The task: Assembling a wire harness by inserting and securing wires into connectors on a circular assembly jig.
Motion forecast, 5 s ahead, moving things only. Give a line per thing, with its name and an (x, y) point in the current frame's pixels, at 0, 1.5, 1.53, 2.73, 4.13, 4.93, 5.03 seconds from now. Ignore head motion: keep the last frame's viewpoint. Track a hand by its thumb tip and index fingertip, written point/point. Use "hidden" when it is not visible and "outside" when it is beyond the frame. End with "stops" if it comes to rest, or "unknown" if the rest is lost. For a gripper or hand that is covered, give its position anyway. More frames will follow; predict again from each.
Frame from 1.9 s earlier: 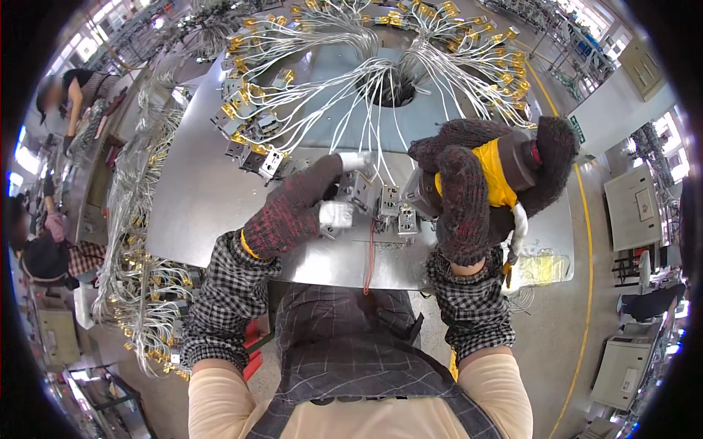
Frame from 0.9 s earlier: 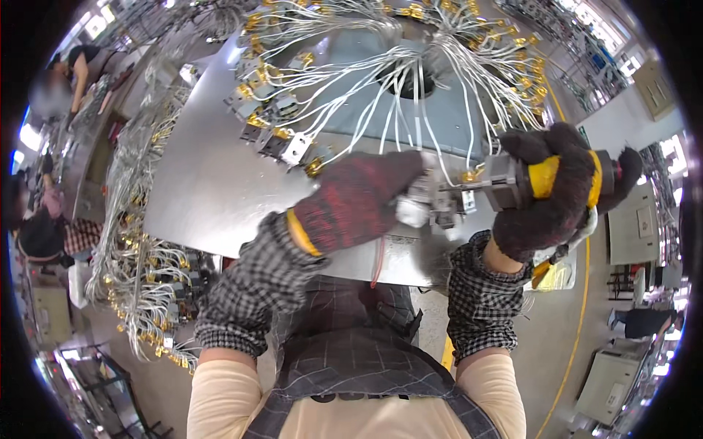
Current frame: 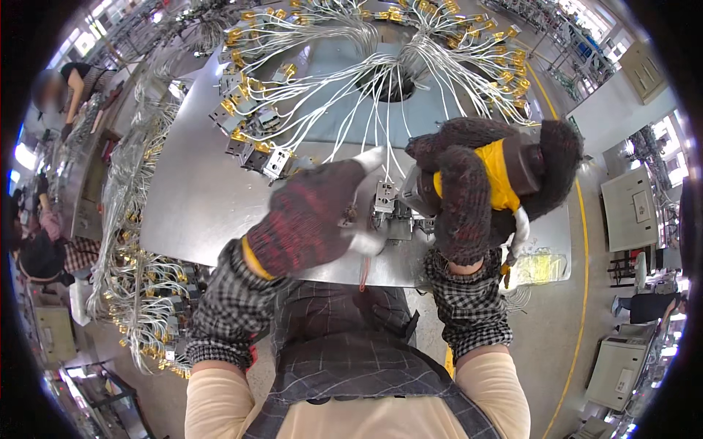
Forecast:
electric screwdriver with yellow tape: (485, 176) (492, 177) (495, 176) (483, 174) (382, 215) (511, 130) (502, 138)
metal connector with white wire: hidden hidden hidden (327, 191) (334, 211) (380, 188) (386, 193)
left hand: (369, 228)/(378, 170) (387, 227)/(385, 177) (389, 226)/(387, 177) (304, 168)/(321, 143) (332, 240)/(343, 188) (394, 225)/(381, 171) (398, 228)/(384, 173)
right hand: (478, 150)/(560, 125) (507, 159)/(586, 136) (508, 160)/(587, 137) (464, 156)/(477, 119) (361, 235)/(368, 170) (505, 100)/(542, 72) (502, 107)/(547, 78)

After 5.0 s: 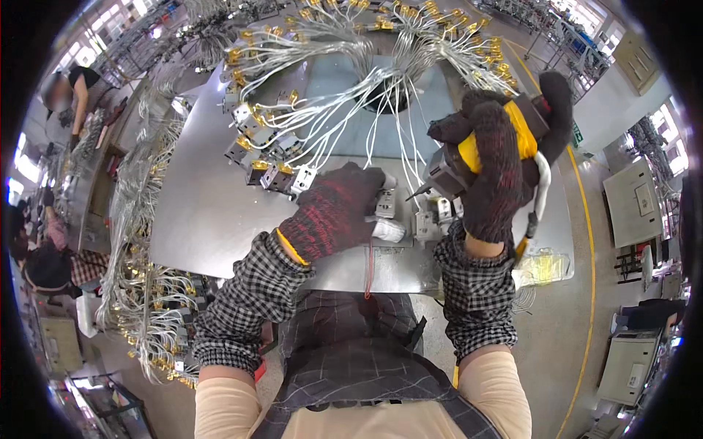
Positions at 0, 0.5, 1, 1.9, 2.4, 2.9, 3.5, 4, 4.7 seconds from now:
electric screwdriver with yellow tape: (491, 143) (473, 166) (469, 160) (495, 156) (486, 165) (440, 167) (440, 160) (475, 162) (493, 164)
metal connector with white wire: hidden hidden (283, 183) (369, 199) (386, 205) hidden hidden (405, 212) (405, 212)
metal connector with white wire: hidden hidden hidden hidden hidden hidden (330, 195) (352, 206) (374, 199)
left hand: (399, 235)/(383, 183) (365, 230)/(366, 157) (295, 204)/(311, 146) (380, 221)/(383, 171) (389, 230)/(384, 182) (338, 223)/(333, 179) (310, 191)/(318, 170) (357, 237)/(364, 184) (387, 227)/(384, 179)
right hand: (488, 113)/(533, 80) (474, 141)/(537, 100) (460, 137)/(530, 88) (511, 141)/(574, 97) (484, 151)/(568, 110) (390, 164)/(436, 101) (389, 162)/(435, 99) (444, 150)/(443, 121) (504, 141)/(572, 100)

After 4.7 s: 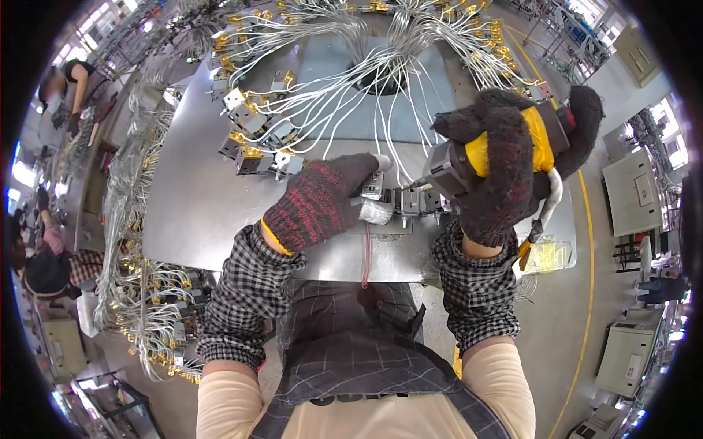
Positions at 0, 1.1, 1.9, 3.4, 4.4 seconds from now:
electric screwdriver with yellow tape: (503, 148) (481, 155) (495, 154) (488, 151) (484, 154)
metal connector with white wire: (372, 184) (414, 205) (414, 205) (414, 205) hidden
metal connector with white wire: hidden (337, 196) (384, 191) stops
metal connector with white wire: hidden hidden hidden (339, 208) (385, 191)
left hand: (386, 214)/(383, 164) (356, 222)/(359, 169) (400, 226)/(386, 172) (349, 245)/(342, 174) (407, 229)/(382, 175)
right hand: (517, 124)/(585, 85) (494, 136)/(538, 88) (544, 159)/(598, 106) (492, 131)/(540, 83) (485, 139)/(564, 102)

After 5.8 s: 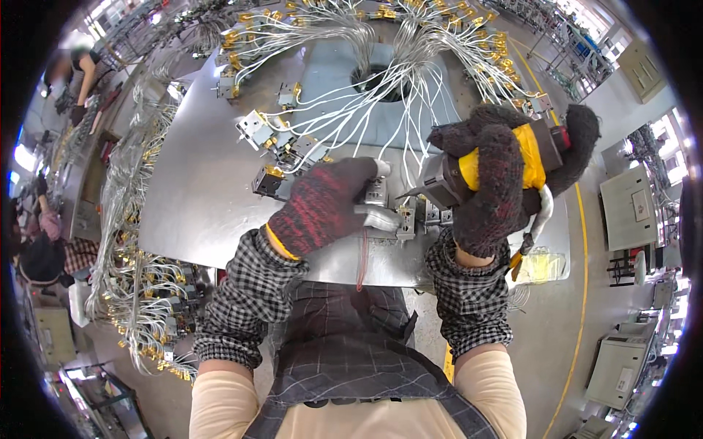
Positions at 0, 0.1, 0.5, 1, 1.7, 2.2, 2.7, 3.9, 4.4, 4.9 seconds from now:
electric screwdriver with yellow tape: (498, 165) (492, 161) (467, 168) (474, 161) (496, 164) (494, 173) (481, 189) (478, 175) (485, 171) (469, 218)
metal connector with white wire: hidden hidden hidden (326, 207) (385, 200) (403, 212) (403, 212) (403, 212) (403, 212) hidden
left hand: (389, 226)/(380, 169) (389, 224)/(385, 174) (336, 205)/(335, 164) (333, 232)/(326, 160) (393, 228)/(388, 175) (308, 140)/(278, 88) (277, 146)/(272, 106) (346, 227)/(355, 166) (346, 236)/(349, 187) (348, 230)/(342, 171)
right hand: (519, 145)/(583, 106) (498, 136)/(575, 105) (419, 152)/(433, 116) (422, 148)/(461, 100) (486, 145)/(536, 114) (467, 164)/(569, 112) (431, 165)/(536, 128) (444, 148)/(543, 112) (476, 151)/(540, 110) (460, 222)/(484, 147)

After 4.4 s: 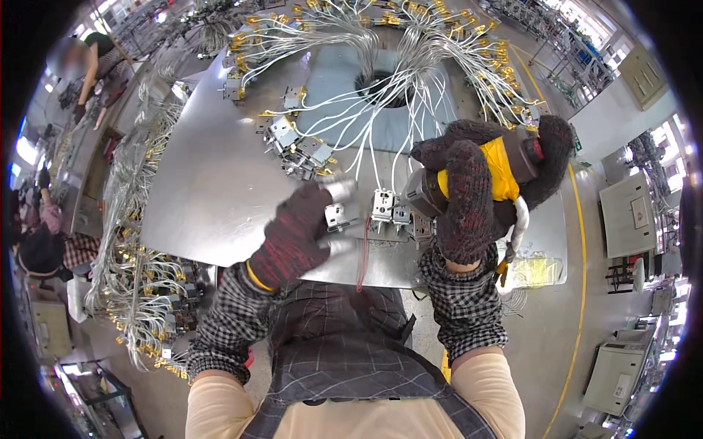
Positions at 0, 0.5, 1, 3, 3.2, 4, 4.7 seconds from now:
electric screwdriver with yellow tape: (481, 173) (465, 218) (475, 230) (464, 154) (461, 157) (495, 150) (482, 163)
metal connector with white wire: (336, 215) (337, 207) (342, 212) (381, 202) stops
metal connector with white wire: hidden hidden hidden hidden hidden (369, 195) (386, 199)
left hand: (346, 236)/(351, 189) (349, 230)/(344, 173) (337, 228)/(344, 182) (314, 175)/(327, 139) (305, 173)/(322, 141) (378, 208)/(379, 162) (391, 231)/(389, 178)
right hand: (472, 154)/(535, 115) (456, 222)/(481, 150) (450, 229)/(475, 189) (435, 174)/(418, 138) (460, 161)/(429, 132) (498, 115)/(566, 88) (467, 143)/(560, 106)

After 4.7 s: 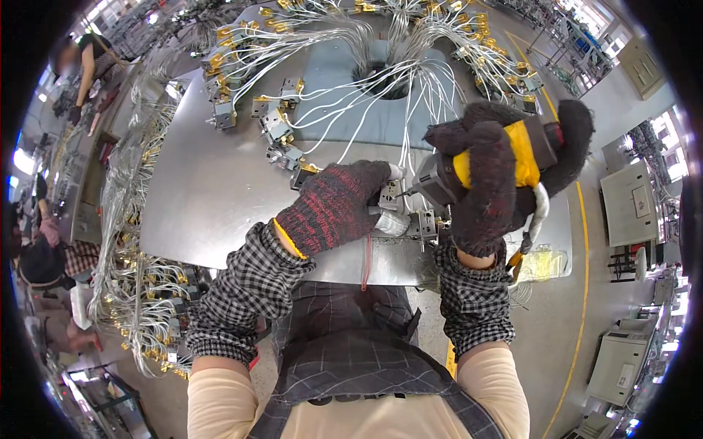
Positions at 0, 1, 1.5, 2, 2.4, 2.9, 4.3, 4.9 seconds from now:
electric screwdriver with yellow tape: (494, 161) (525, 163) (500, 163) (509, 151) (502, 135) (506, 128) (502, 148) (504, 129)
metal connector with white wire: (304, 178) (396, 187) (392, 194) hidden hidden hidden hidden hidden
left hand: (396, 227)/(392, 173) (407, 230)/(399, 167) (395, 224)/(392, 172) (336, 176)/(333, 164) (352, 187)/(349, 167) (367, 166)/(359, 160) (358, 195)/(360, 151) (360, 196)/(367, 163)
right hand: (480, 140)/(573, 103) (521, 133)/(557, 99) (525, 138)/(585, 104) (478, 149)/(472, 130) (477, 135)/(479, 97) (478, 128)/(480, 89) (486, 131)/(470, 121) (486, 119)/(479, 95)

